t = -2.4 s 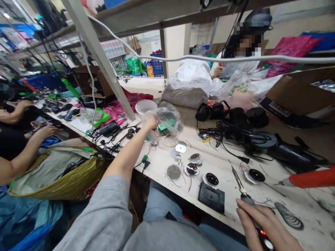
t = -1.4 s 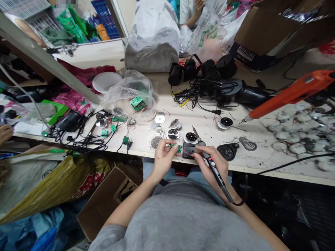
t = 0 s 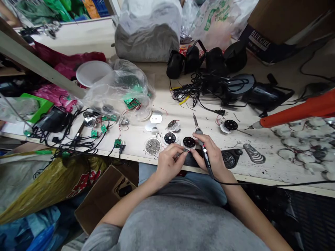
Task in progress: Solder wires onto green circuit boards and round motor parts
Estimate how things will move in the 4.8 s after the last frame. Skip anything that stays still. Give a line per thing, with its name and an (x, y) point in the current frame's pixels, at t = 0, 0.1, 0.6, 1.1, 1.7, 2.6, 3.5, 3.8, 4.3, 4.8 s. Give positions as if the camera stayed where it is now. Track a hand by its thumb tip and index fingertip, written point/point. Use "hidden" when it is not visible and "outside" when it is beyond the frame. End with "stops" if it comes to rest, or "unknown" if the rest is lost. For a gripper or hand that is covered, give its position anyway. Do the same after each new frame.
soldering iron: (204, 149) (204, 147) (199, 148) (202, 145) (207, 148) (201, 142) (210, 149) (206, 148) (230, 165) (250, 190)
round motor with black disc: (189, 143) (186, 142) (183, 141) (189, 141) (182, 139) (190, 138) (193, 143) stops
left hand: (186, 152)/(185, 156) (187, 152)/(186, 157) (179, 152)/(178, 158) (184, 156)/(181, 161) (184, 154)/(182, 159) (183, 156)/(180, 162) (186, 166)/(191, 167) (190, 164)/(192, 166) (186, 152)/(185, 158) (189, 152)/(186, 159)
right hand: (192, 148)/(192, 135) (192, 148)/(193, 135) (187, 147)/(188, 135) (191, 145)/(192, 132) (195, 146)/(197, 134) (190, 140)/(194, 128) (198, 149)/(200, 138) (195, 148)/(197, 137) (214, 155)/(211, 146) (225, 172)/(217, 163)

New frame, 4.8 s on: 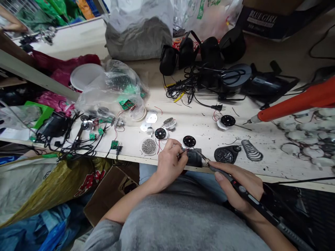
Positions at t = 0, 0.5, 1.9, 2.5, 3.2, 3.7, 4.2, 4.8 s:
soldering iron: (242, 191) (240, 187) (232, 181) (232, 183) (257, 196) (265, 212) (260, 206) (241, 193)
left hand: (183, 151)/(181, 158) (185, 152)/(181, 159) (185, 151)/(182, 158) (186, 152)/(182, 159) (186, 152)/(182, 159) (186, 150)/(185, 154) (183, 150)/(184, 152) (181, 153)/(180, 156)
right hand: (218, 171)/(208, 163) (215, 169)/(205, 163) (209, 164)/(201, 159) (209, 163)/(201, 162) (231, 172)/(223, 167) (243, 185)/(240, 175) (241, 183)/(237, 174) (216, 172)/(207, 165)

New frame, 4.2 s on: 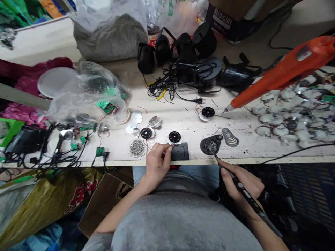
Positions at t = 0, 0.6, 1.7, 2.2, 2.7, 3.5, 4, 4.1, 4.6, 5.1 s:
soldering iron: (241, 187) (221, 179) (207, 169) (221, 176) (199, 151) (196, 130) (196, 129) (196, 137) (191, 147) (194, 148)
small green circuit board: (171, 148) (171, 148) (173, 148) (173, 147) (171, 148) (178, 152) (175, 146) (175, 146) (178, 154) (177, 152)
round motor with black disc: (174, 137) (174, 137) (174, 137) (174, 137) (174, 137) (183, 128) (181, 123) (178, 128) stops
dark rectangular block: (180, 151) (180, 151) (180, 151) (180, 151) (180, 151) (182, 142) (180, 141) (180, 142) (179, 152) (179, 152)
left hand: (170, 147)/(171, 149) (169, 150)/(168, 153) (168, 150)/(168, 153) (168, 150)/(168, 153) (171, 151)/(171, 148) (181, 155)/(181, 144) (181, 153)/(176, 139) (180, 153)/(176, 140) (183, 162)/(176, 147) (185, 162)/(176, 146)
right hand: (224, 170)/(219, 162) (200, 163)/(191, 158) (188, 156)/(181, 156) (199, 161)/(190, 157) (188, 147)/(186, 136) (183, 130)/(187, 111) (186, 130)/(189, 113) (187, 136)/(190, 121) (186, 147)/(182, 134) (186, 149)/(186, 135)

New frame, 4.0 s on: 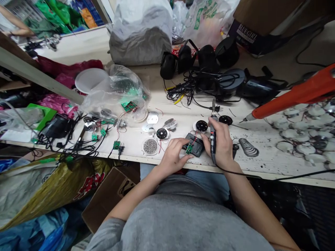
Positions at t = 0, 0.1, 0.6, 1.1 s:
soldering iron: (213, 134) (214, 142) (206, 151) (209, 153)
small green circuit board: (189, 149) (189, 149) (191, 157) (190, 155)
dark rectangular block: (195, 145) (194, 145) (192, 155) (192, 155)
left hand: (195, 157)/(191, 142) (194, 156)/(190, 143) (196, 166)/(189, 150) (197, 165)/(189, 149)
right hand: (202, 134)/(208, 118) (203, 140)/(209, 125) (201, 151)/(199, 137) (201, 153)/(203, 139)

